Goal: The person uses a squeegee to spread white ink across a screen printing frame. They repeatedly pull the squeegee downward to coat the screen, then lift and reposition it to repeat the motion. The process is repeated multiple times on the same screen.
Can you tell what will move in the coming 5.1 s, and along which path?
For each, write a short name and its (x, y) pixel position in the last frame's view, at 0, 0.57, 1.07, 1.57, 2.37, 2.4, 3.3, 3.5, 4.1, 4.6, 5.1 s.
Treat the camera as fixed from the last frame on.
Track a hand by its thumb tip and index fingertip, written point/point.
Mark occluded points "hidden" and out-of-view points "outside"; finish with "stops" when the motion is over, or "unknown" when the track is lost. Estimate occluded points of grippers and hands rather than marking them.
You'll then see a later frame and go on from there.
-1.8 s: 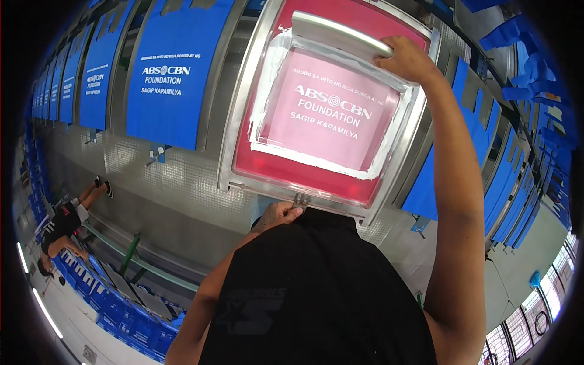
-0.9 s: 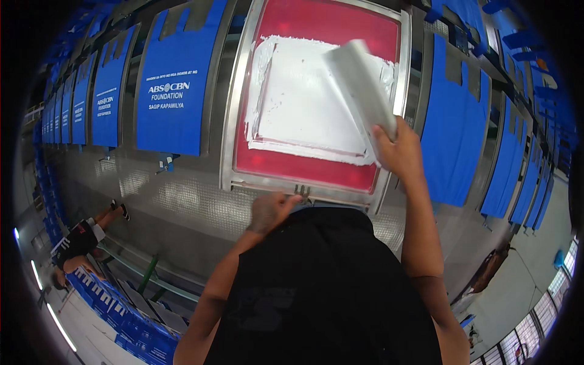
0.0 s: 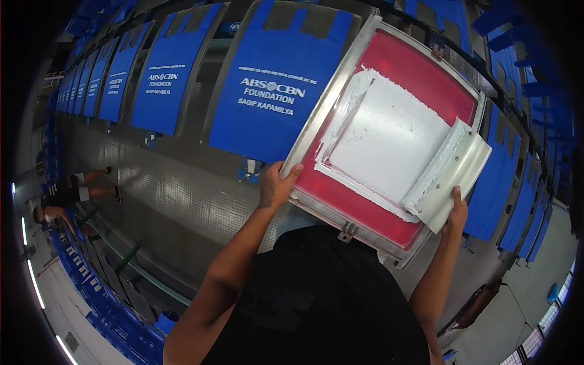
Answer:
metal squeegee with green blade: (450, 177) (456, 169) (456, 162) (416, 110) (426, 152) (427, 153) (418, 160) (413, 162) (419, 157) (436, 124) (443, 167)
red mesh screen printing frame: (388, 141) (404, 143) (405, 137) stops
left hand: (301, 164)/(289, 166) (324, 178)/(312, 186) (327, 177)/(312, 177) (375, 235)/(367, 233) (275, 203)/(272, 209) (269, 201)/(266, 207) (215, 146)/(211, 155) (283, 137)/(277, 131) (375, 147)/(383, 134) (413, 99)/(413, 90) (445, 124)/(453, 127)
right hand: (456, 185)/(449, 184) (462, 176)/(453, 177) (461, 169)/(454, 170) (440, 131)/(438, 122) (440, 179)/(442, 166) (440, 181)/(444, 168) (419, 190)/(426, 184) (419, 192)/(426, 183) (452, 182)/(451, 165) (463, 160)/(461, 150) (424, 206)/(430, 208)

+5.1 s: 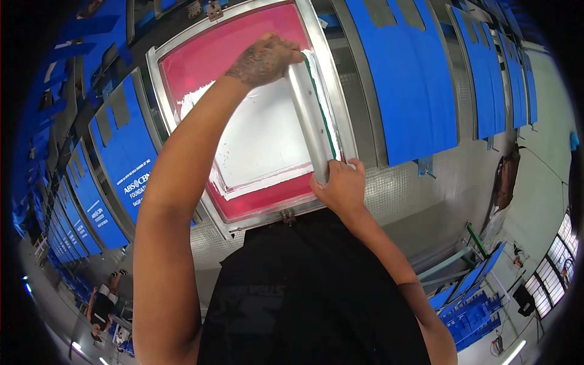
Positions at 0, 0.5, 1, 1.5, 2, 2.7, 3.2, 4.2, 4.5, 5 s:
metal squeegee with green blade: (312, 119) (242, 115) (258, 113) (248, 132) (234, 124) (279, 122) (253, 122) (281, 205) (249, 85) (259, 135)
left hand: (284, 68)/(297, 61) (186, 139)/(184, 122) (220, 154)/(215, 136) (198, 156)/(197, 141) (191, 155)/(189, 140) (222, 119)/(223, 104) (211, 152)/(206, 136) (245, 220)/(238, 213) (211, 110)/(200, 104) (222, 157)/(214, 148)
right hand: (317, 176)/(330, 171) (318, 116)/(308, 100) (327, 97)/(311, 83) (330, 123)/(311, 107) (310, 104)/(290, 94) (347, 155)/(334, 134) (317, 114)/(305, 100) (334, 197)/(330, 189) (308, 81)/(312, 69) (320, 128)/(318, 114)

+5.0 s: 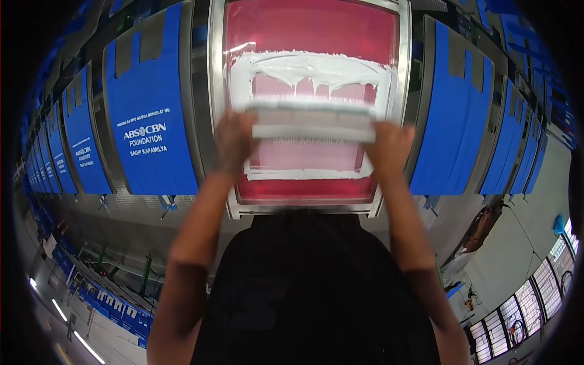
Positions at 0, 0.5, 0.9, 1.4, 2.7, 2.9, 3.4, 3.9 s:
metal squeegee with green blade: (310, 123) (310, 183) (323, 55) (317, 45) (366, 115) (387, 120) (458, 150) (478, 149)
red mesh screen printing frame: (310, 102) (310, 102) (310, 102) (310, 102) (308, 101) (313, 109) (390, 125) (433, 127)
left hand: (259, 130)/(256, 118) (261, 177)/(259, 167) (272, 61)/(258, 39) (274, 127)/(260, 118) (299, 210)/(287, 211) (226, 176)/(218, 181) (314, 186)/(301, 180) (378, 181)/(362, 177)
right hand: (369, 139)/(374, 127) (368, 179)/(367, 171) (385, 75)/(393, 63) (376, 65)/(383, 40) (380, 148)/(385, 141) (396, 131)/(389, 133) (462, 165)/(454, 159) (482, 159)/(474, 158)

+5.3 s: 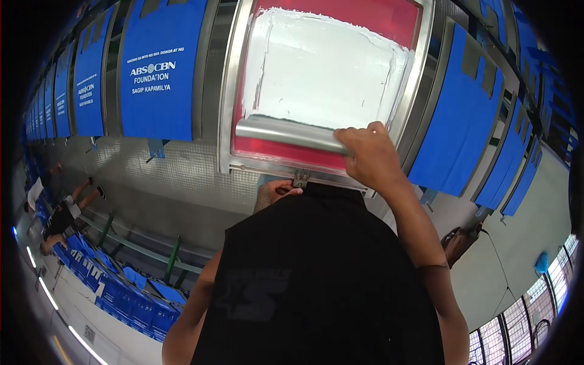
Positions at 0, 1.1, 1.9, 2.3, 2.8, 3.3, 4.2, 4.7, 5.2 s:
metal squeegee with green blade: (297, 133) (345, 38) (322, 112) (344, 50) (348, 18) (332, 15) (312, 129) (393, 99) (464, 154)
red mesh screen printing frame: (324, 73) (328, 70) (328, 70) (328, 70) (328, 70) (325, 79) (330, 71) (323, 75) (420, 116)
left hand: (300, 187)/(293, 185) (291, 34)/(286, 23) (261, 99)/(261, 91) (291, 43)/(286, 28) (299, 10)/outside (303, 191)/(298, 194) (307, 184)/(295, 186) (212, 130)/(214, 143) (325, 141)/(314, 149)
right hand: (353, 151)/(341, 135) (396, 72)/(404, 68) (380, 135)/(384, 124) (393, 73)/(404, 70) (402, 47)/(411, 34) (371, 29)/(374, 15) (350, 153)/(353, 139) (403, 106)/(393, 112) (469, 163)/(460, 159)

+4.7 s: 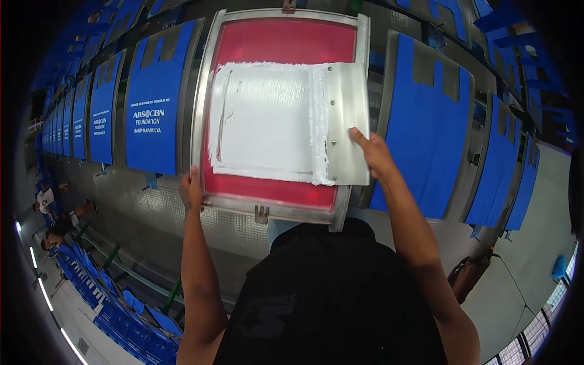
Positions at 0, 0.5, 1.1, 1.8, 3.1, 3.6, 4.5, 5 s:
metal squeegee with green blade: (343, 124) (438, 167) (457, 161) (426, 134) (423, 140) (415, 171) (434, 110) (427, 94)
red mesh screen printing frame: (278, 114) (382, 138) (416, 142) (404, 140) (425, 142) stops
left hand: (194, 168)/(198, 180) (281, 173)/(276, 182) (335, 189)/(319, 196) (387, 238)/(384, 239) (382, 134)/(383, 120) (374, 165)/(377, 159) (401, 105)/(393, 87) (414, 123)/(406, 99)
right hand: (352, 129)/(347, 137) (443, 175)/(435, 174) (464, 169)/(454, 169) (440, 151)/(437, 139) (454, 158)/(457, 152) (446, 186)/(450, 179) (461, 134)/(467, 127) (463, 122)/(466, 104)

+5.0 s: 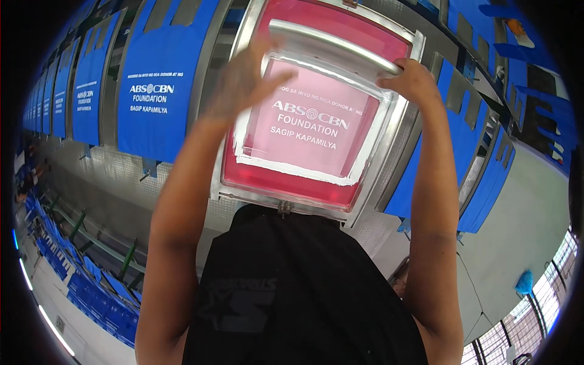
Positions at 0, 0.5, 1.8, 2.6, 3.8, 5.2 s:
metal squeegee with green blade: (334, 51) (318, 51) (373, 137) (453, 179) (420, 187) (438, 144)
red mesh screen printing frame: (312, 109) (309, 107) (314, 117) (416, 154) (406, 150) (426, 158)
left hand: (289, 81)/(279, 54) (286, 216)/(282, 220) (205, 164)/(206, 175) (335, 178)/(322, 178) (385, 235)/(380, 235) (409, 137)/(412, 124)
right hand: (384, 85)/(396, 65) (357, 72)/(358, 55) (386, 148)/(375, 149) (457, 188)/(449, 184) (441, 202)/(439, 190) (456, 165)/(461, 160)

